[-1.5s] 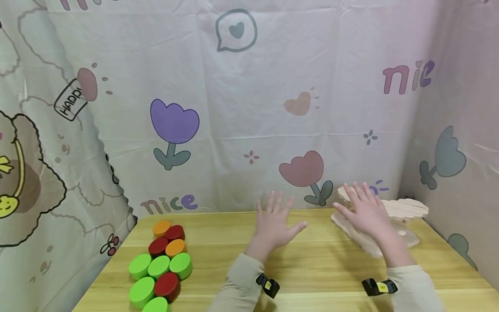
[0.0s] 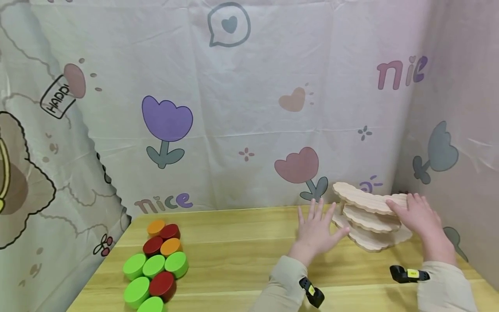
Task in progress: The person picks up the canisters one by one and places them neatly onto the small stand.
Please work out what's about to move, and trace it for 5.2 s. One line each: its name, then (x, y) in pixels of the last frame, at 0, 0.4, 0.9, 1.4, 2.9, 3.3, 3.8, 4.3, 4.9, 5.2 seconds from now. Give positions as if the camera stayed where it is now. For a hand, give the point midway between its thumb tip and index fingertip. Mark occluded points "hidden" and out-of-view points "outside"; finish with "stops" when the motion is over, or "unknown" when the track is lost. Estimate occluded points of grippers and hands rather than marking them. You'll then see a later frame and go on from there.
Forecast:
three-tier wooden stand: (373, 218) (361, 219) (347, 221) (332, 221) (279, 229) (269, 230) stops
right hand: (401, 198) (385, 198) (367, 197) (347, 198) (297, 209) (286, 209) stops

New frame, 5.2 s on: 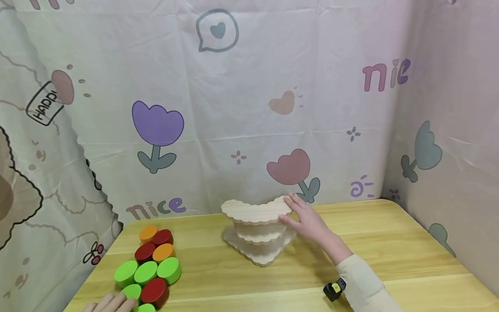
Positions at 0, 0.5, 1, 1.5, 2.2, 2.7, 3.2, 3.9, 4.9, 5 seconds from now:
green round canister: (146, 309) (145, 309) (157, 307) (182, 294) (217, 255) (237, 226) (255, 206) (273, 198) (281, 194) (281, 194)
left hand: outside outside outside (180, 299) (215, 258) (233, 230) (252, 207) (269, 199) (278, 192) (278, 191)

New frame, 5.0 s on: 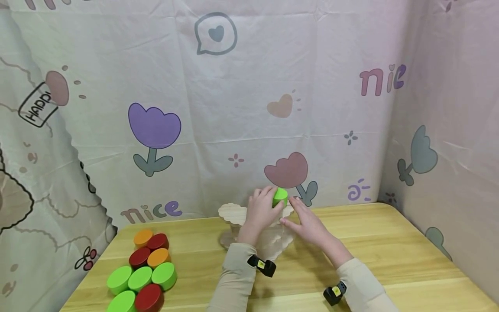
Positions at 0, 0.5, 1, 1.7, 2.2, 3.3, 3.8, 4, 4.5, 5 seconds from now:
green round canister: (122, 303) (122, 303) (122, 303) (122, 303) (122, 303) (122, 303) (127, 299) (129, 298) (132, 295) (162, 291)
left hand: (276, 194) (273, 198) (257, 224) (209, 278) (162, 293) unknown

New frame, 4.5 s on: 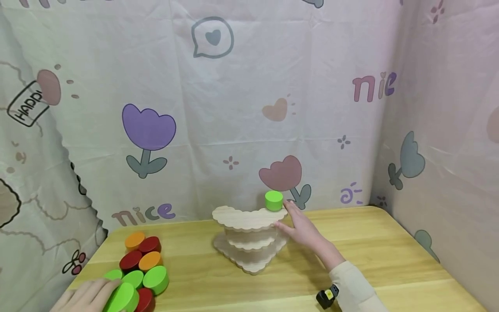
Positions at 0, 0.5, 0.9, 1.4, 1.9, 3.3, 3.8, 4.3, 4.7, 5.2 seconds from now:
green round canister: (123, 299) (155, 295) (181, 282) (204, 255) (225, 230) (257, 208) stops
left hand: (120, 304) (154, 300) (179, 285) (199, 255) (220, 232) (254, 206) (256, 205) (253, 206) (245, 216) (231, 239)

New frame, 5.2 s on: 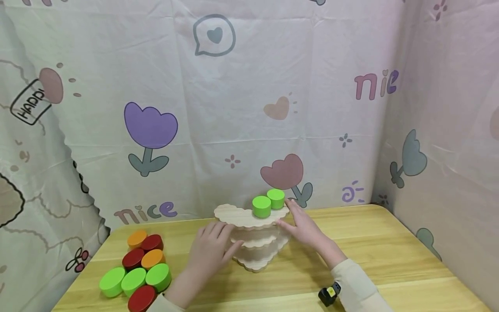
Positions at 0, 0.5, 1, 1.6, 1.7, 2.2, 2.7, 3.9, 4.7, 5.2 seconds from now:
red round canister: (143, 299) (143, 299) (143, 299) (143, 299) (143, 299) (143, 297) (147, 298) (199, 268) (222, 228) (231, 212)
left hand: (233, 237) (202, 265) (176, 287) (152, 301) (146, 300) (140, 304) (143, 308) (198, 271) (219, 233) (228, 215)

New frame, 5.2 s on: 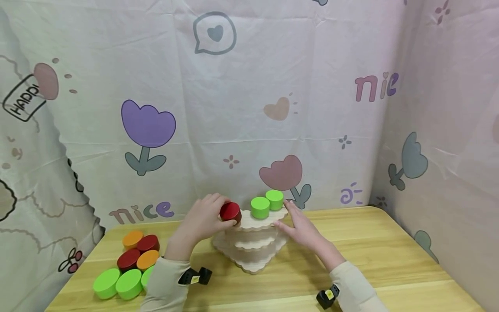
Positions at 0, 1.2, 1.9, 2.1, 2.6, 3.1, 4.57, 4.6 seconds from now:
red round canister: (230, 213) (241, 209) stops
left hand: (227, 216) (237, 208) (239, 208) (238, 207) (228, 221) (200, 243) (112, 284) (111, 285)

